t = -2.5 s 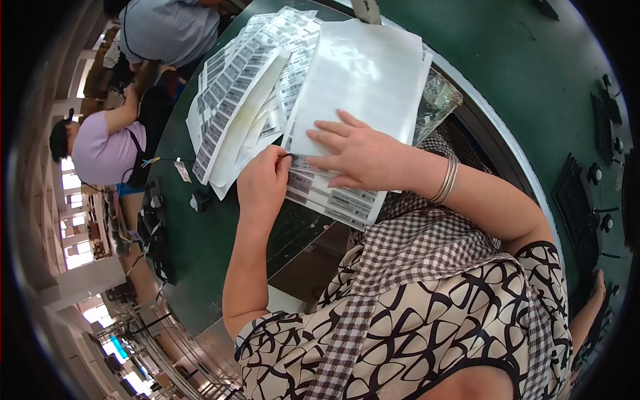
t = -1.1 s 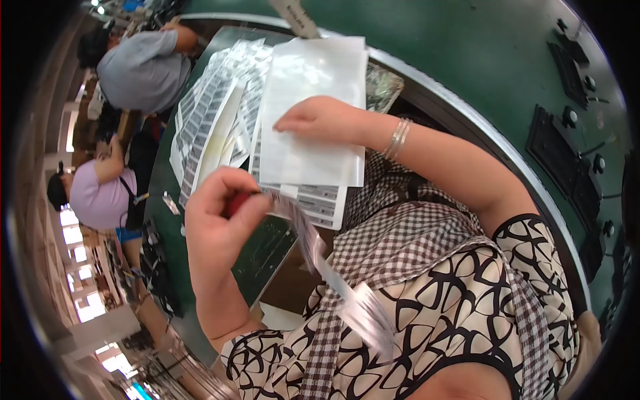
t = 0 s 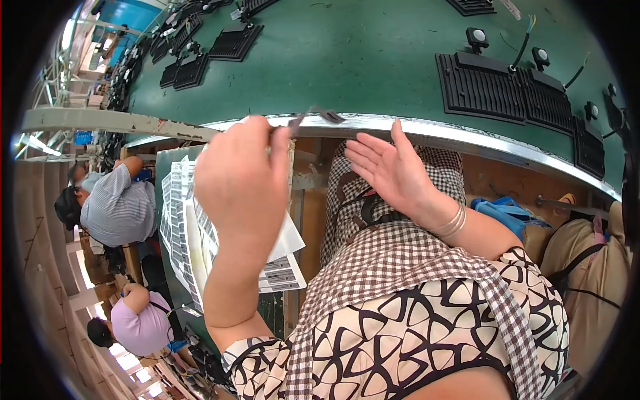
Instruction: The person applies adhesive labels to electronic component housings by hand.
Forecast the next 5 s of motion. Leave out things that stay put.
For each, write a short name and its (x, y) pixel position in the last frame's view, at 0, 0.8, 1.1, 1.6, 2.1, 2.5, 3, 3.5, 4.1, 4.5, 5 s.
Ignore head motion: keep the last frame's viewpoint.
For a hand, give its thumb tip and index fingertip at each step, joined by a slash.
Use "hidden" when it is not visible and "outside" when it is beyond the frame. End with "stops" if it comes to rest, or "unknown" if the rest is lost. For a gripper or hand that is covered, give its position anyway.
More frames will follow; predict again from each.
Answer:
silver printed adhesive label: (315, 115) (363, 165) (361, 166) (361, 167) (360, 166) (357, 164) (329, 100) (288, 65) (322, 20) outside (375, 12)
small red-handled tool: (279, 131) (324, 165) (321, 165) (322, 164) (322, 161) (323, 156) (291, 122) (253, 95) (279, 48) (311, 10) (339, 25)
black floodlight housing with sensor: (482, 88) (482, 88) (482, 88) (482, 88) (482, 88) (482, 88) (482, 88) (384, 80) (373, 83) (374, 80) (377, 85)
left hand: (283, 131)/(268, 139) (335, 165)/(321, 162) (334, 162)/(321, 160) (334, 161)/(322, 158) (334, 158)/(321, 156) (329, 156)/(323, 148) (303, 114)/(301, 118) (265, 83)/(267, 85) (295, 34)/(296, 39) outside/(327, 5) (353, 16)/(351, 22)
right hand: (398, 119)/(356, 140) (384, 121)/(341, 138) (382, 123)/(340, 140) (380, 126)/(339, 142) (379, 126)/(336, 145) (376, 121)/(339, 138) (395, 70)/(405, 45) (325, 116)/(314, 82) outside outside (392, 21)/(387, 21)

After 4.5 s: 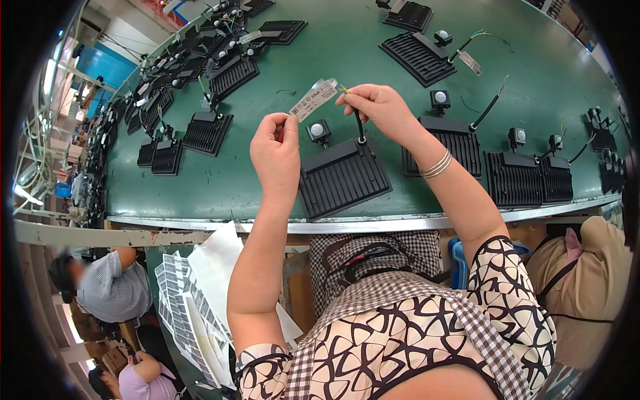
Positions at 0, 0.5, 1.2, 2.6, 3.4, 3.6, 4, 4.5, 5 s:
silver printed adhesive label: (313, 101) (341, 115) (334, 128) (338, 119) (338, 115) (335, 120) (212, 106) hidden hidden
small red-handled tool: (280, 130) (307, 137) (302, 141) hidden hidden hidden hidden hidden hidden
blank white backing sheet: (220, 272) (220, 272) (220, 272) (220, 272) (220, 272) (220, 272) (220, 272) (246, 302) (286, 389)
black floodlight housing with sensor: (343, 179) (348, 177) (347, 179) (350, 177) (347, 179) (335, 175) (237, 137) (234, 142) (231, 147)
left hand: (293, 117)/(294, 122) (319, 125)/(317, 131) (312, 136)/(308, 140) (329, 174)/(312, 162) (324, 131)/(314, 128) (360, 206)/(353, 181) (254, 147)/(239, 126) (254, 330)/(242, 321) outside
right hand: (345, 97)/(339, 104) (357, 123)/(351, 121) (339, 134)/(336, 121) (351, 121)/(351, 111) (354, 112)/(353, 110) (354, 121)/(357, 103) (363, 158)/(358, 150) (285, 276)/(279, 273) (266, 321)/(260, 321)

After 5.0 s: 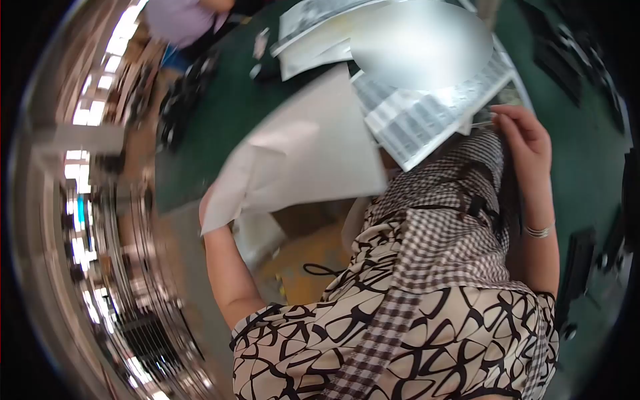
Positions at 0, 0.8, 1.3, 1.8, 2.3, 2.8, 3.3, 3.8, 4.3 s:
silver printed adhesive label: hidden hidden (476, 43) (495, 61) (495, 61) (478, 44) (479, 45) (535, 59) (571, 156)
small red-handled tool: hidden hidden (356, 66) (432, 16) (441, 23) (439, 22) (476, 19) (535, 24) hidden
blank white backing sheet: (300, 150) (240, 223) hidden hidden hidden hidden hidden hidden hidden
sheet of silver labels: (425, 110) (425, 90) (428, 97) stops
left hand: (245, 179)/(248, 176) (321, 225)/(308, 215) (377, 40)/(384, 57) (434, 18)/(434, 14) (440, 25)/(436, 20) (439, 22)/(434, 19) (443, 24)/(434, 21) (553, 47)/(546, 39) (574, 160)/(579, 150)
right hand: (501, 118)/(493, 109) (428, 98)/(440, 61) (428, 93)/(438, 83) (434, 59)/(445, 37) (431, 53)/(445, 33) (432, 55)/(446, 36) (432, 54)/(446, 37) (423, 52)/(435, 48) (562, 182)/(535, 155)

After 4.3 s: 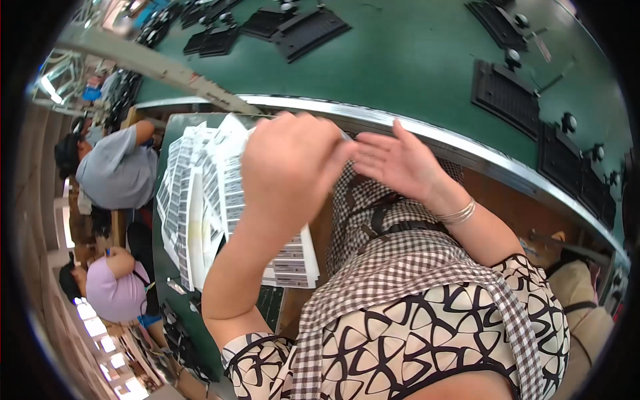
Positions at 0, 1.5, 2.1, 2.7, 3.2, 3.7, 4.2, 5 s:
silver printed adhesive label: (346, 138) (385, 159) (400, 157) (424, 129) (422, 150) (434, 170) (417, 175) (415, 175)
small red-handled tool: hidden (354, 145) (378, 149) (392, 132) (400, 142) (433, 187) (394, 164) (387, 163)
left hand: (346, 145)/(331, 142) (350, 143)/(344, 137) (389, 154)/(378, 150) (391, 136)/(386, 130) (399, 147)/(397, 138) (426, 196)/(425, 186) (401, 169)/(393, 162) (399, 164)/(395, 153)
right hand: (395, 119)/(358, 138) (392, 168)/(400, 164) (406, 164)/(408, 162) (453, 137)/(422, 142) (462, 148)/(430, 151) (451, 151)/(415, 152) (446, 152)/(409, 155) (444, 153)/(406, 155)

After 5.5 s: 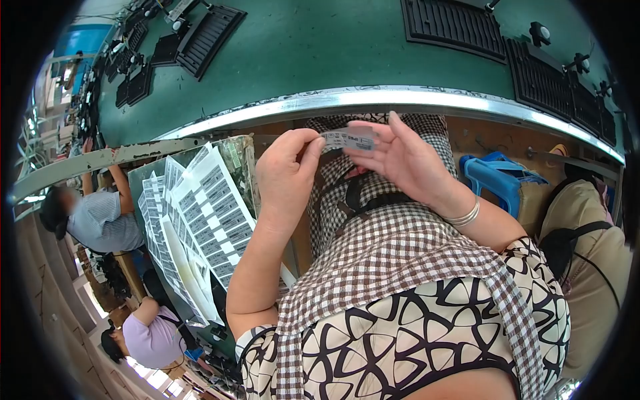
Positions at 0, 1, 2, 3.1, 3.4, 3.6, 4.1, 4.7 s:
silver printed adhesive label: (347, 139) (260, 23) outside (332, 2) (328, 3) (329, 2) (329, 2) (323, 4)
small red-handled tool: (305, 150) (212, 64) outside (289, 15) (282, 20) stops
black floodlight housing with sensor: (453, 28) (310, 44) (318, 34) (335, 52) (331, 49) stops
left hand: (320, 141)/(315, 140) (227, 42)/(228, 47) outside (304, 5)/(298, 9) (298, 8)/(294, 10) stops
right hand: (391, 112)/(349, 127) (328, 45)/(326, 32) outside (349, 14)/outside (328, 9)/outside (327, 5)/outside (319, 6)/outside outside

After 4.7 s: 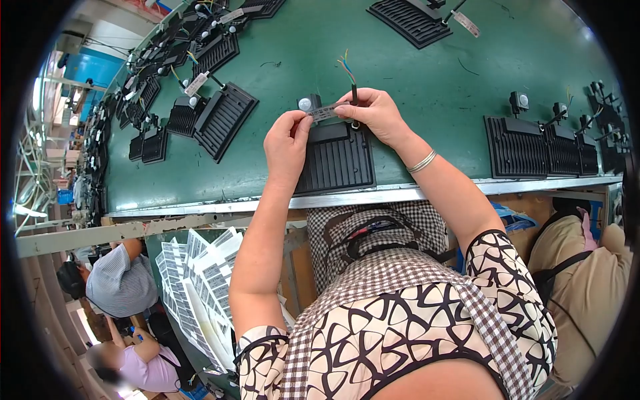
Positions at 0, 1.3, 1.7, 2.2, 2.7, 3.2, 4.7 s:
silver printed adhesive label: (328, 111) (300, 122) (308, 109) (314, 112) (307, 110) (310, 105) hidden
small red-handled tool: (295, 128) hidden hidden (279, 118) (271, 119) (322, 178) (263, 150)
black floodlight housing with sensor: (335, 160) (308, 166) (306, 164) (310, 162) (309, 163) (311, 158) (204, 120)
black floodlight housing with sensor: (517, 146) (517, 146) (517, 146) (517, 146) (517, 146) (517, 146) (488, 150)
black floodlight housing with sensor: (563, 150) (563, 150) (563, 150) (563, 150) (563, 150) (563, 150) (548, 150)
left hand: (308, 118)/(305, 118) (278, 128)/(273, 130) (261, 126)/(251, 123) (296, 114)/(295, 118) (291, 111)/(285, 115) (340, 186)/(326, 157) (263, 152)/(264, 151)
right hand: (337, 110)/(335, 107) (314, 114)/(319, 115) (324, 97)/(324, 101) (328, 98)/(329, 92) (323, 114)/(331, 109) (335, 99)/(339, 79) (565, 134)/(577, 139)

